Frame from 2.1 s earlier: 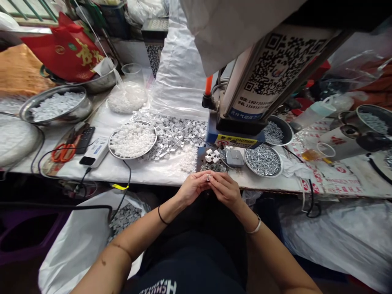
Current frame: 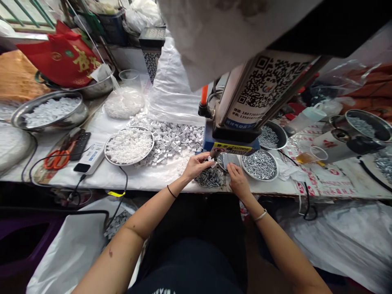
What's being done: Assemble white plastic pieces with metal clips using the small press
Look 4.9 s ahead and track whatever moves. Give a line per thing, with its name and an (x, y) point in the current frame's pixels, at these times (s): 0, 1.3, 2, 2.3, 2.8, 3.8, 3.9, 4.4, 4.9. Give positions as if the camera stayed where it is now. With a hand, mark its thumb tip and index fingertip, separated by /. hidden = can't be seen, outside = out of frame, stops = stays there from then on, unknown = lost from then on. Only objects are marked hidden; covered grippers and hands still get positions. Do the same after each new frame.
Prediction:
left hand: (215, 163)/(216, 157) (216, 155)/(210, 160) (213, 154)/(209, 161) (206, 156)/(208, 157) (215, 174)/(214, 174) (209, 178)/(210, 183) (209, 177)/(210, 183) (183, 153)/(188, 153) (181, 150)/(183, 151)
right hand: (234, 177)/(226, 165) (215, 162)/(215, 160) (215, 163)/(214, 162) (228, 166)/(225, 164) (253, 169)/(253, 171) (213, 177)/(214, 176) (212, 178)/(213, 177) (211, 183)/(208, 180) (210, 186)/(211, 183)

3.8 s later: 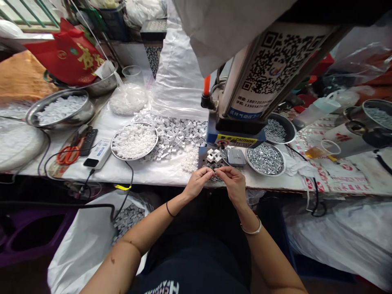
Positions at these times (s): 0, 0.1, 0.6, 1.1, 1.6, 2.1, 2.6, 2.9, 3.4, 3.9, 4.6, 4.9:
small silver-white square piece: hidden hidden hidden hidden (211, 176) (211, 178) (210, 178) (219, 153) (214, 153) (215, 153) (215, 153) (175, 182)
left hand: (213, 172)/(214, 177) (213, 171)/(214, 176) (187, 147)/(191, 147) (184, 145)/(186, 145) (211, 175)/(213, 170) (212, 175)/(215, 169) (213, 179)/(214, 172) (216, 159)/(214, 146) (216, 158)/(216, 146) (217, 157)/(217, 150) (220, 158)/(220, 153) (178, 187)/(180, 182)
right hand: (217, 171)/(218, 170) (216, 171)/(217, 170) (215, 176)/(212, 174) (214, 180)/(214, 177) (216, 173)/(214, 171) (215, 180)/(211, 176) (214, 186)/(208, 182) (223, 156)/(221, 154) (217, 153)/(213, 154) (226, 157)/(218, 150) (251, 162)/(246, 155) (259, 163)/(259, 163)

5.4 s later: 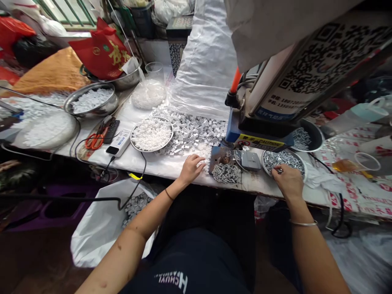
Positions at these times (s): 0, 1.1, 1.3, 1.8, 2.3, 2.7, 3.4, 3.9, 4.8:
small silver-white square piece: hidden hidden hidden hidden hidden hidden (195, 143) (223, 172) (225, 176)
left hand: (205, 164)/(206, 162) (228, 158)/(233, 161) (231, 160)/(234, 161) (230, 174)/(226, 172) (226, 171)/(224, 173) (228, 172)/(228, 175) (201, 146)/(201, 145) (222, 170)/(222, 167) (227, 177)/(226, 173)
right hand: (275, 169)/(274, 170) (260, 176)/(260, 171) (259, 176)/(259, 172) (253, 178)/(255, 174) (234, 172)/(233, 170) (228, 173)/(225, 170) (232, 175)/(233, 173) (228, 171)/(227, 170) (230, 183)/(227, 178)

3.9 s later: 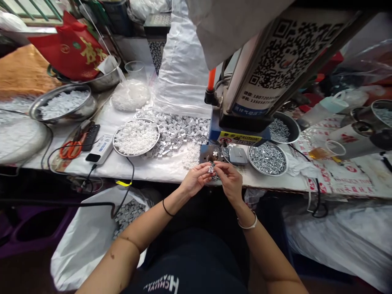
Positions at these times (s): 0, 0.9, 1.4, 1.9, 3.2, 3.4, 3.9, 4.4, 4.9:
small silver-white square piece: (211, 169) (213, 174) (219, 177) (224, 154) (217, 151) (217, 151) (216, 154) hidden hidden
right hand: (216, 168)/(215, 167) (219, 179)/(215, 175) (220, 180)/(221, 176) (226, 159)/(226, 155) (241, 167)/(235, 155) (240, 168)/(234, 158) (259, 159)/(259, 161) (266, 158)/(265, 158) (250, 165)/(250, 165)

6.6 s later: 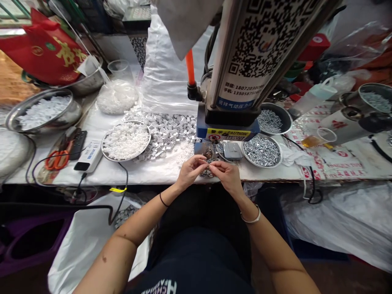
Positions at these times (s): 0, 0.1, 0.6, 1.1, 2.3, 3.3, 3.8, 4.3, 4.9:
left hand: (207, 165)/(206, 160) (206, 163)/(204, 157) (210, 165)/(210, 161) (208, 163)/(209, 159) (212, 151)/(213, 147) unknown
right hand: (210, 166)/(207, 166) (210, 166)/(207, 166) (214, 162)/(212, 162) (212, 167)/(208, 164) (215, 178)/(215, 174) (222, 179)/(222, 177) (211, 160)/(210, 158) (209, 171)/(205, 166) (212, 168)/(207, 167)

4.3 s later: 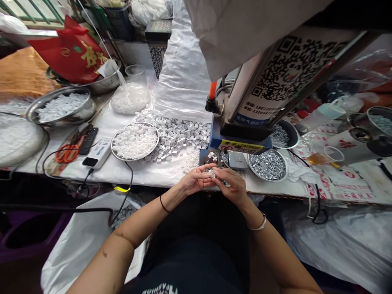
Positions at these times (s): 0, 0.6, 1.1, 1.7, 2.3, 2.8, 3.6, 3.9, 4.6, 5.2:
small silver-white square piece: (211, 173) (213, 176) (214, 176) (222, 159) (215, 157) (218, 155) (217, 155) (217, 157) (217, 150) hidden
left hand: (211, 176)/(216, 165) (212, 178)/(217, 168) (213, 179)/(218, 168) (210, 165)/(210, 156) (213, 154)/(217, 152) (216, 161)/(218, 150) (218, 160)/(220, 155) (220, 160)/(220, 157) (218, 150)/(216, 150) (220, 159)/(222, 158)
right hand: (214, 179)/(211, 174) (218, 177)/(213, 175) (217, 178)/(212, 176) (222, 163)/(221, 160) (217, 159)/(213, 159) (220, 155)/(219, 154) (222, 160)/(213, 156) (238, 171)/(232, 160) (220, 150)/(217, 153) (253, 161)/(251, 158)

